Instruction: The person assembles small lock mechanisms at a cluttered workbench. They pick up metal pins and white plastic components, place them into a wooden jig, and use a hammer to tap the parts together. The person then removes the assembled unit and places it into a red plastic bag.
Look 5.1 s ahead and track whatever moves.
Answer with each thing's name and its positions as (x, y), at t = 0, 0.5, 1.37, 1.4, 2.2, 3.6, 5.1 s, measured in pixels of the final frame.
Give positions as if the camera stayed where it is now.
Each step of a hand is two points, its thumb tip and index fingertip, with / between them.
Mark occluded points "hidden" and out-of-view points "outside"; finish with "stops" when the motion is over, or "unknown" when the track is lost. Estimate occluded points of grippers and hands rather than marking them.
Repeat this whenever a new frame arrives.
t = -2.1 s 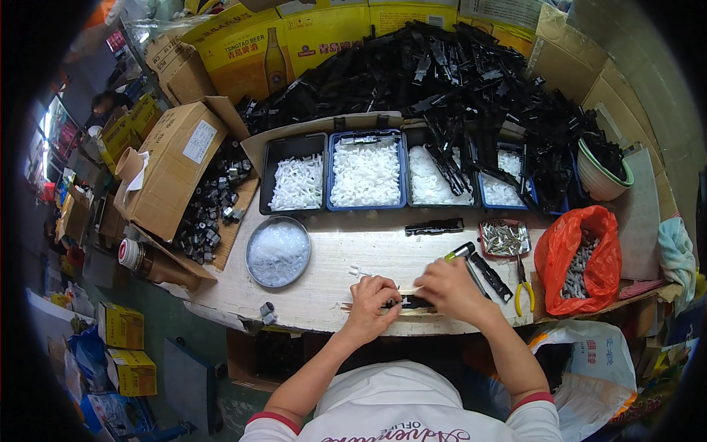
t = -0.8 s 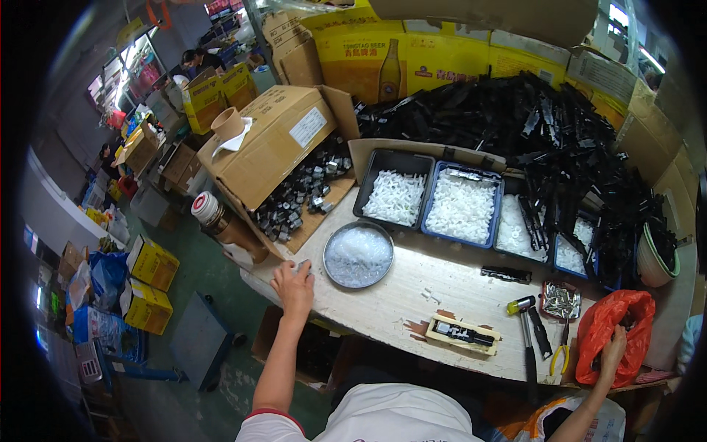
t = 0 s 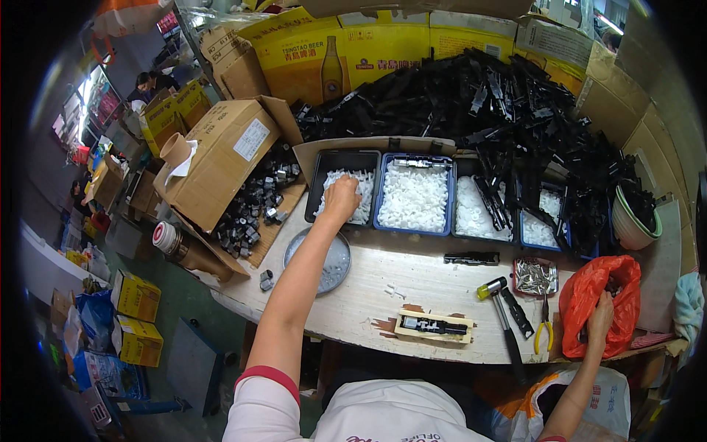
left hand: (357, 197)/(353, 188) (339, 189)/(338, 181) (339, 263)/(339, 262) (337, 263)/(337, 262) (389, 302)/(391, 294) (431, 329)/(431, 314) (425, 333)/(431, 330)
right hand: (596, 298)/(600, 292) (595, 304)/(598, 294) (575, 294)/(577, 284) (571, 294)/(574, 284) (439, 322)/(437, 310) (468, 339)/(461, 327) (467, 339)/(462, 331)

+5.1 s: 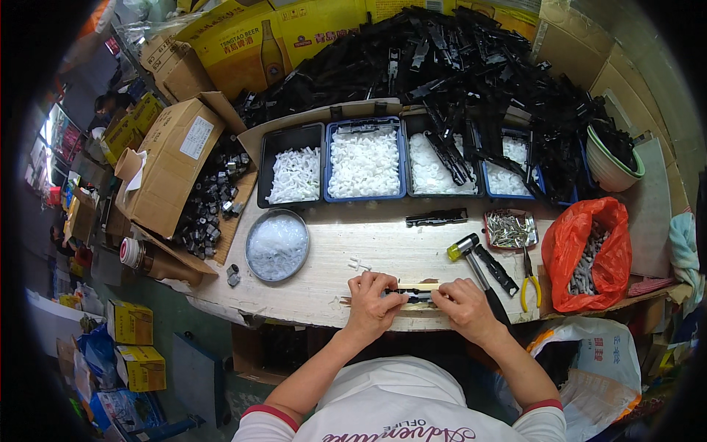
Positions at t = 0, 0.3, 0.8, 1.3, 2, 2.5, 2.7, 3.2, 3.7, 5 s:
hammer with yellow head and black grip: (481, 278) (481, 278) (481, 278) (481, 278) (481, 276) (484, 278) (459, 306) (463, 309) (452, 301) (472, 286)
black plastic cover piece: (436, 218) (436, 218) (422, 218) (423, 287) (414, 294) (412, 294) (412, 293) (413, 295) (410, 294) (422, 289)
left hand: (400, 305)/(405, 300) (399, 304)/(405, 298) (400, 306)/(404, 299) (402, 308)/(403, 284) (388, 305)/(397, 290) (377, 305)/(407, 296) (375, 305)/(409, 296) (382, 304)/(408, 295) (379, 298)/(393, 267) (406, 301)/(416, 278)
right hand: (446, 306)/(438, 297) (447, 302)/(437, 294) (434, 230)/(429, 217) (423, 302)/(423, 279) (476, 284)/(482, 271) (483, 283)/(484, 272) (463, 313)/(464, 300) (458, 315)/(465, 305) (445, 305)/(451, 300) (498, 278)/(507, 271)

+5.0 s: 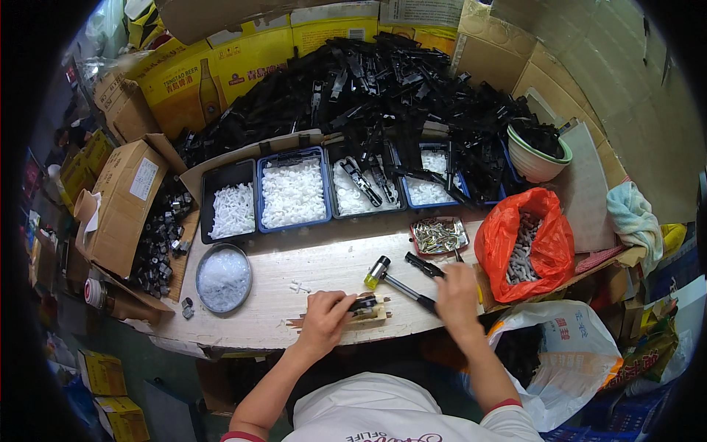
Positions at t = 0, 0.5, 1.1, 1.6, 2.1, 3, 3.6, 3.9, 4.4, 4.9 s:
yellow-handled pliers: hidden (446, 288) (347, 331) (318, 352) (461, 270) stops
black plastic lock housing: (360, 305) (321, 327) (317, 332) (292, 378) hidden hidden hidden hidden hidden hidden
black plastic cover piece: (360, 303) (321, 327) (317, 332) (292, 378) hidden hidden hidden hidden hidden hidden
black plastic cover piece: (424, 266) (424, 266) (424, 266) (424, 266) (424, 266) (387, 246) (402, 256) stops
black plastic lock housing: hidden hidden hidden hidden hidden hidden (342, 197) (338, 313) stops
small gray metal cap: (188, 313) (188, 313) (188, 313) (188, 313) (188, 310) (214, 326) (270, 312) (292, 314) (313, 314) (321, 313)
left hand: (348, 316)/(352, 294) (322, 307)/(324, 293) (328, 327)/(324, 311) (294, 355)/(307, 354) (195, 318)/(188, 311) (223, 329)/(216, 321) (279, 319)/(273, 308) (302, 321)/(295, 308) (320, 322)/(316, 308) (324, 315)/(322, 305)
right hand: (435, 283)/(443, 274) (440, 292)/(449, 288) (357, 344)/(367, 335) (344, 356)/(351, 345) (465, 269)/(474, 269) (393, 242)/(395, 242) (363, 212)/(355, 204) (367, 320)/(349, 311) (357, 328)/(348, 314) (358, 325)/(345, 314)

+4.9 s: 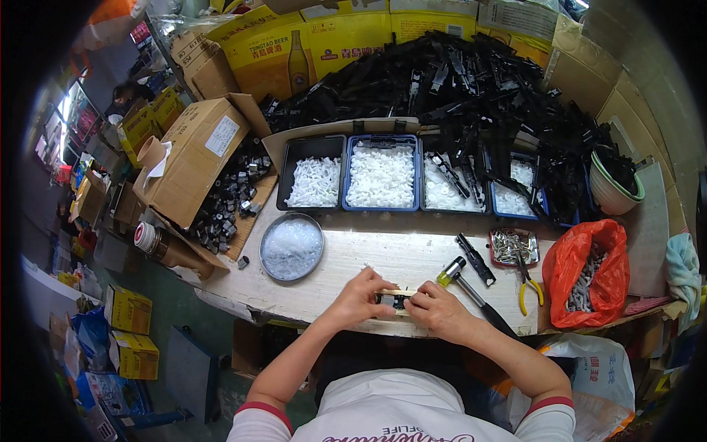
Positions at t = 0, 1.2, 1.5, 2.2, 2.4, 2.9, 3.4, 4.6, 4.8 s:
small white plastic roller: hidden hidden hidden hidden (379, 168) (360, 177) (401, 281) (395, 296) (396, 291)
left hand: (388, 302)/(389, 292) (377, 212)/(369, 207) (389, 181)/(383, 173) (382, 174)/(379, 171) (379, 169)/(379, 170) (361, 166)/(362, 164) (391, 273)/(393, 277) (393, 304)/(397, 290) (392, 299)/(394, 286)
right hand: (419, 319)/(410, 305) (524, 268)/(530, 262) (518, 247)/(519, 244) (519, 246)/(519, 244) (520, 244)/(519, 243) (514, 244)/(515, 244) (434, 291)/(434, 289) (403, 299)/(405, 293) (411, 295)/(414, 292)

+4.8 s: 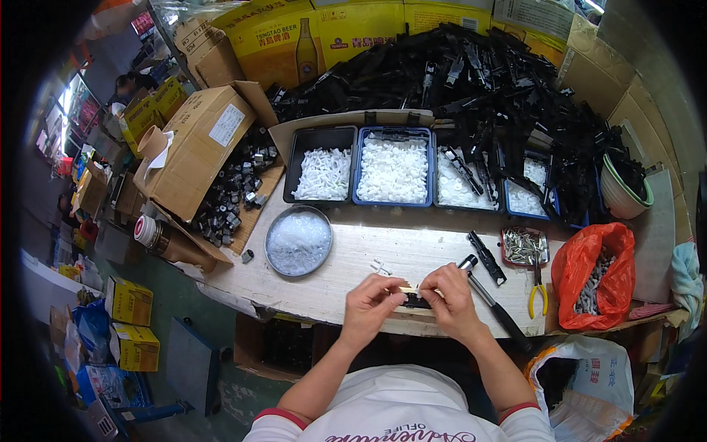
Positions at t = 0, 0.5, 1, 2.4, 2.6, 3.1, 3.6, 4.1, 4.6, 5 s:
left hand: (402, 298)/(404, 285) (403, 301)/(405, 292) (439, 219)/(435, 218) (415, 302)/(421, 294) (413, 300)/(418, 293) (416, 300)/(417, 287) (414, 312)/(415, 295) (437, 283)/(439, 274) (517, 209)/(517, 205) (519, 190)/(526, 189)
right hand: (422, 295)/(425, 292) (419, 302)/(416, 298) (520, 249)/(522, 243) (427, 289)/(428, 285) (426, 294)/(424, 288) (435, 301)/(436, 295) (434, 306)/(430, 299) (496, 270)/(496, 265) (519, 252)/(518, 246) (522, 249)/(522, 246)

